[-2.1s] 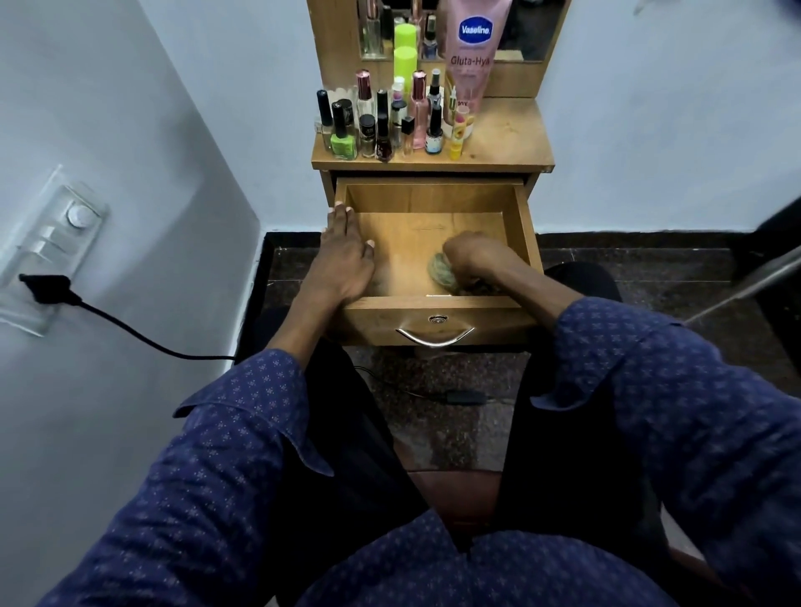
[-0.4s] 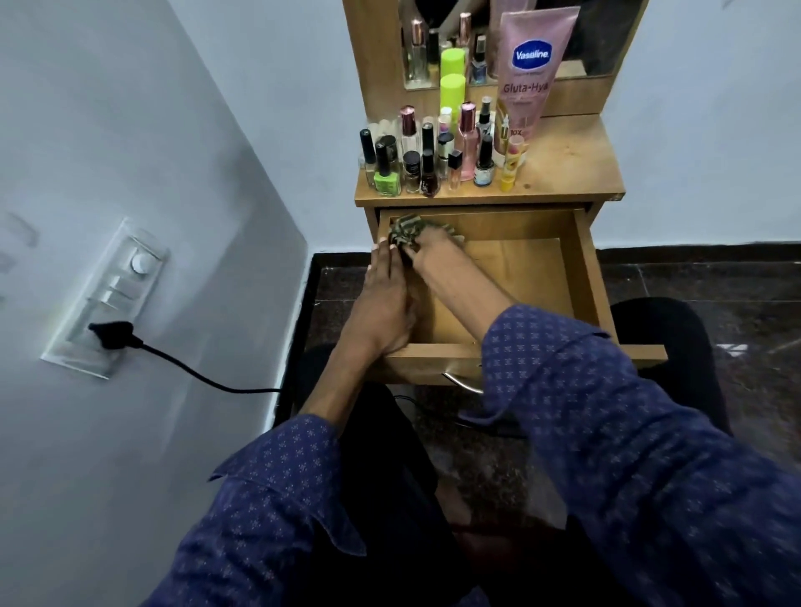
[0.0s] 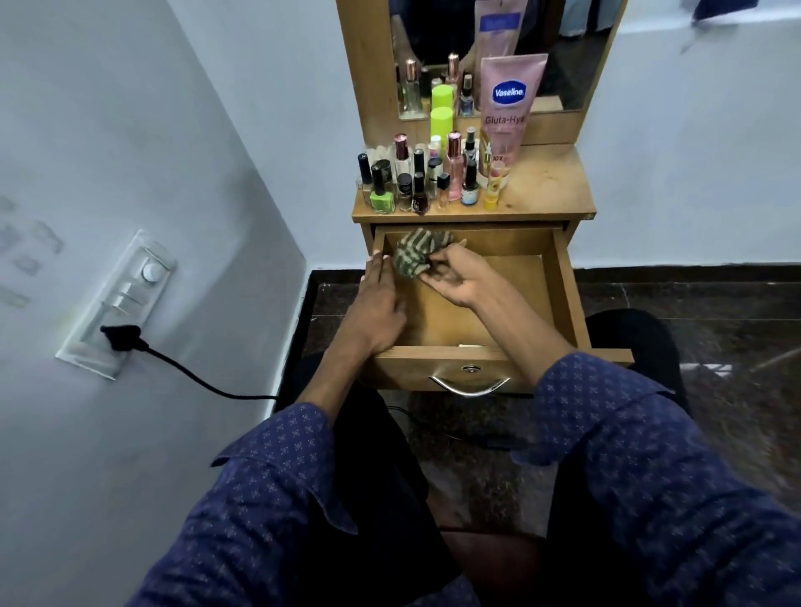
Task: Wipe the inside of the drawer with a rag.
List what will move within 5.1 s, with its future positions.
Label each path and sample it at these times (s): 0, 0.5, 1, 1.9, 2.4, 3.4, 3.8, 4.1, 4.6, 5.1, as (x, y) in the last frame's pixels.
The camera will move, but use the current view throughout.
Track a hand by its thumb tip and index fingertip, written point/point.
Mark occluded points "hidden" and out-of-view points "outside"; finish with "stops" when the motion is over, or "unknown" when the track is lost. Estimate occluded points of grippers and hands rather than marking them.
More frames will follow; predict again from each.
green checked rag: (418, 250) (484, 268) (485, 286) (485, 300) (497, 297) (496, 255) (540, 253) (556, 245) (620, 194) (565, 167)
left hand: (401, 301)/(385, 257) (472, 271)/(459, 248) (455, 227)/(475, 246) (449, 256)/(446, 229) (467, 257)/(492, 213) (455, 212)/(470, 211) (478, 207)/(500, 195) (493, 195)/(512, 190) (538, 169)/(539, 160) (529, 192)/(545, 168)
right hand: (428, 267)/(421, 255) (476, 243)/(482, 241) (508, 205)/(498, 220) (505, 239)/(504, 247) (506, 230)/(477, 253) (489, 280)/(494, 273) (533, 224)/(537, 186) (568, 211)/(572, 211) (639, 128)/(635, 144) (565, 151)/(573, 140)

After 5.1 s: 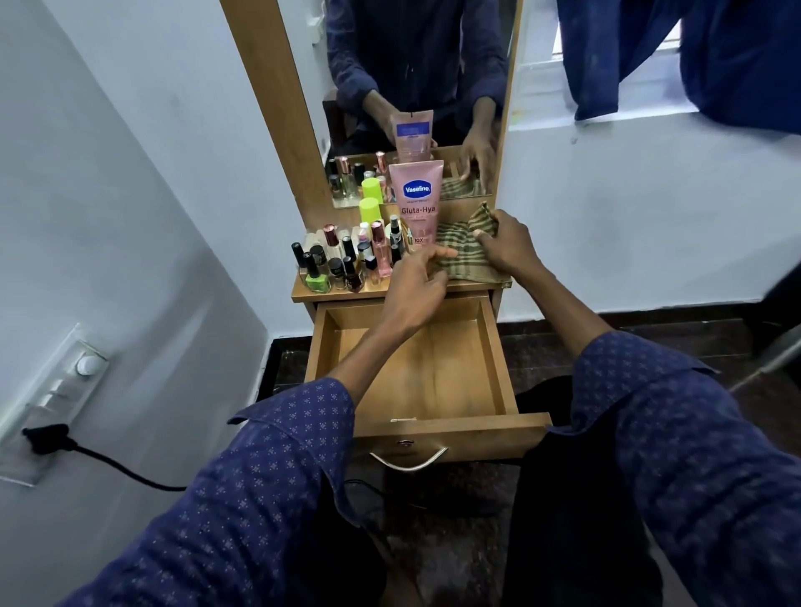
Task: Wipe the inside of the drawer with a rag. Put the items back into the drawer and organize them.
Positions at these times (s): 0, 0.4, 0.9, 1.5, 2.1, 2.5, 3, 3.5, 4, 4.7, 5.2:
pink Vaseline tube: (418, 207) (418, 207) (451, 180) (476, 297) (458, 362) stops
clear glass perfume bottle: (333, 252) (333, 252) (333, 252) (333, 252) (333, 252) (333, 252) (333, 252) (333, 252) (333, 252) (334, 284) (352, 398)
metallic rose perfume cap: (330, 235) (330, 235) (330, 235) (330, 235) (330, 235) (330, 235) (330, 235) (330, 235) (330, 235) (336, 253) (338, 251)
left hand: (440, 273)/(453, 252) (436, 272)/(442, 247) (433, 273)/(440, 252) (458, 318)/(455, 331) (458, 368)/(443, 360) (443, 380)/(447, 368) (434, 383)/(449, 373) (438, 380)/(450, 367) (304, 272)/(310, 303) (268, 245)/(278, 254) (275, 296)/(278, 301)
right hand: (477, 232)/(484, 221) (426, 216)/(444, 195) (459, 186)/(472, 179) (487, 294)/(499, 289) (459, 351)/(466, 335) (453, 359)/(458, 356) (449, 365)/(460, 353) (453, 350)/(447, 337) (355, 229)/(342, 228) (323, 231)/(323, 233) (335, 248)/(325, 246)

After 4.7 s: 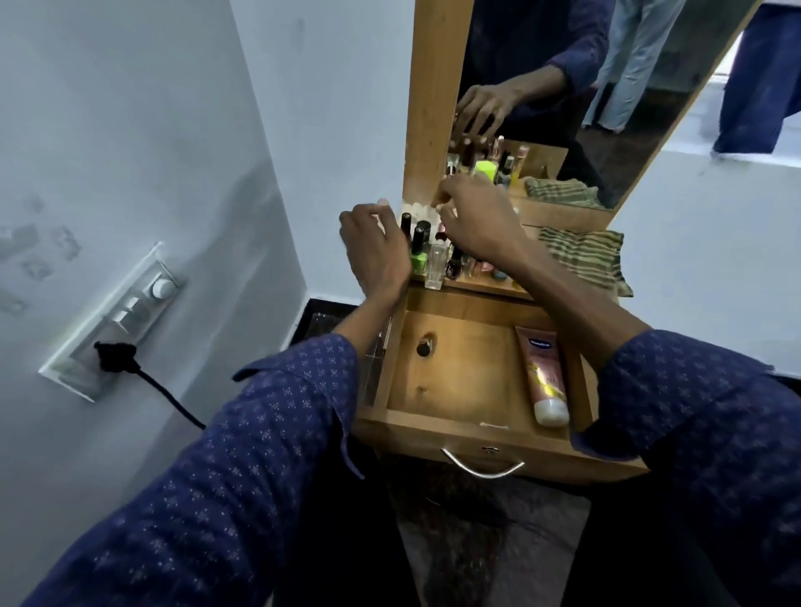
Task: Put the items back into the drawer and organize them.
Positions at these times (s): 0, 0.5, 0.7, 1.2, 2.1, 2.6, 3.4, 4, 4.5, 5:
clear glass perfume bottle: (436, 267) (428, 389) (428, 389) (431, 397) (428, 391) (438, 364) (440, 343) (425, 319) (416, 301) (416, 304)
small nail polish with short dark cap: (425, 347) (425, 347) (425, 347) (425, 347) (457, 401) (463, 404) (448, 388) (456, 413) hidden hidden
left hand: (382, 208)/(382, 219) (376, 264)/(373, 270) (401, 298)/(402, 299) (448, 366)/(437, 359) (415, 382)/(435, 376) (409, 364)/(430, 345) (415, 360)/(426, 335) (420, 332)/(419, 319) (420, 310)/(412, 295) (421, 314)/(411, 304)
right hand: (444, 208)/(440, 210) (456, 230)/(444, 225) (467, 280)/(456, 275) (479, 345)/(476, 342) (446, 412)/(440, 415) (453, 409)/(450, 409) (450, 410)/(437, 418) (463, 261)/(464, 262) (448, 223)/(439, 220) (459, 218)/(447, 219)

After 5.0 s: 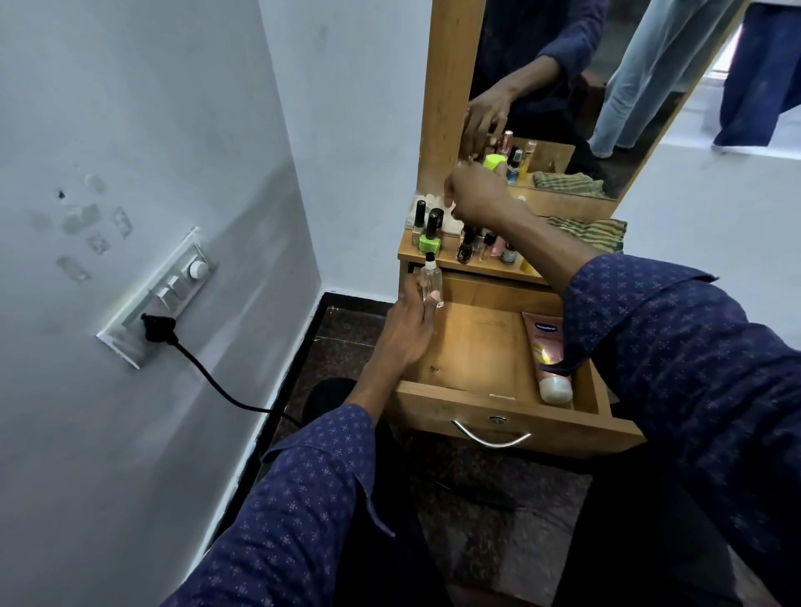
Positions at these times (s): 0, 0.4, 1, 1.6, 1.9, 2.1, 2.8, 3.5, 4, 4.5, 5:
clear glass perfume bottle: (431, 283) (447, 297) (454, 318) (451, 324) (456, 331) (460, 329) (520, 338) stops
metallic rose perfume cap: (453, 208) (480, 216) (494, 300) (474, 314) (478, 323) (478, 312) (530, 319) (529, 325) stops
small nail polish with short dark cap: hidden hidden hidden hidden hidden hidden hidden (501, 364) (518, 374) (521, 375) (525, 372)
left hand: (435, 294)/(426, 285) (448, 305)/(438, 285) (444, 332)/(447, 311) (443, 336)/(449, 314) (449, 339)/(454, 316) (447, 335)/(454, 315) (461, 388)/(465, 390) (502, 360)/(499, 356) (518, 385)/(527, 370) (514, 383)/(522, 365) (519, 384)/(530, 371)
right hand: (470, 206)/(459, 207) (466, 224)/(476, 209) (493, 306)/(496, 297) (478, 320)/(478, 308) (483, 304)/(494, 336) (469, 320)/(484, 329) (517, 337)/(530, 327) (516, 346)/(529, 338) (528, 347)/(528, 337) stops

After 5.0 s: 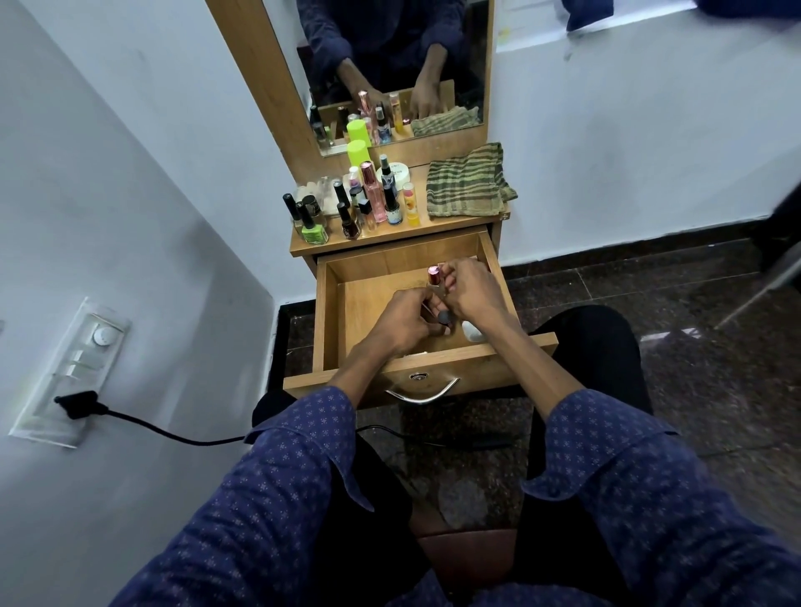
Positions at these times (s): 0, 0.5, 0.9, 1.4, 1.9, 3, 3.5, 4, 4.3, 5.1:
clear box of artificial nails: (318, 194) (318, 194) (318, 194) (312, 196) (319, 203) (227, 220) (240, 266) (336, 278) (360, 285) (360, 291)
left hand: (439, 335)/(442, 318) (420, 330)/(427, 308) (320, 207)/(318, 210) (266, 193)/(265, 210) (294, 203)/(293, 223) (225, 227)/(233, 245) (227, 300)/(241, 301) (302, 283)/(307, 291) (327, 296)/(323, 282) (339, 317)/(331, 293)
right hand: (444, 296)/(439, 286) (439, 284)/(438, 268) (379, 205)/(367, 210) (252, 151)/(298, 176) (241, 162)/(301, 190) (210, 193)/(216, 202) (284, 272)/(297, 280) (370, 285)/(368, 289) (390, 284)/(385, 292) (389, 296)/(393, 290)

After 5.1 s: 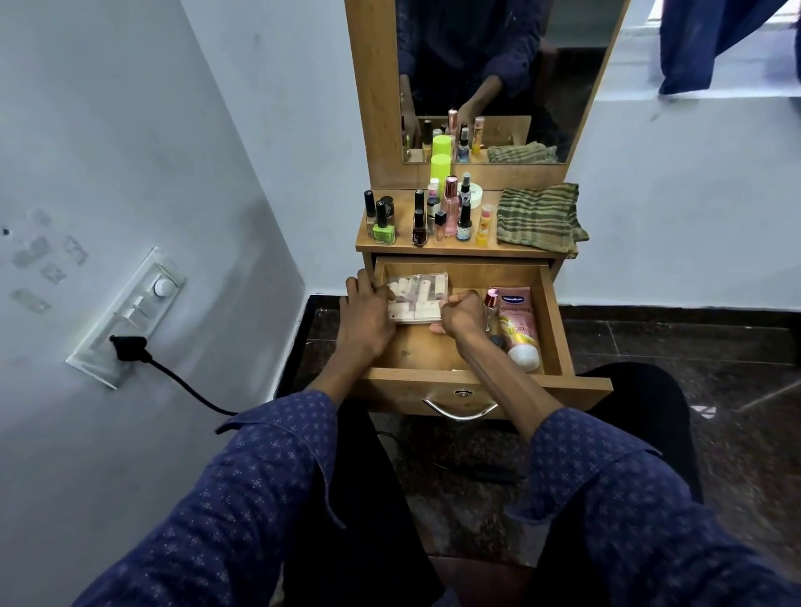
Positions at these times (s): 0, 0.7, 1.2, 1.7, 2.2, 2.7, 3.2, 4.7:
green nail polish with black cap: (383, 229) (383, 229) (383, 229) (383, 229) (384, 230) (394, 242) (411, 311) (397, 333)
beige nail polish with black cap: (370, 217) (370, 217) (370, 217) (370, 217) (371, 206) (361, 232) (390, 307) (384, 326)
left hand: (389, 318)/(385, 294) (391, 328)/(386, 297) (391, 331)/(392, 309) (350, 236)/(349, 227) (371, 206)/(375, 196) (337, 222)/(347, 210) (379, 300)/(388, 286) (380, 328)/(384, 310)
right hand: (440, 308)/(447, 304) (454, 313)/(446, 315) (446, 329)/(445, 321) (396, 248)/(398, 236) (379, 203)/(377, 193) (396, 228)/(405, 218) (415, 286)/(426, 293) (386, 309)/(401, 315)

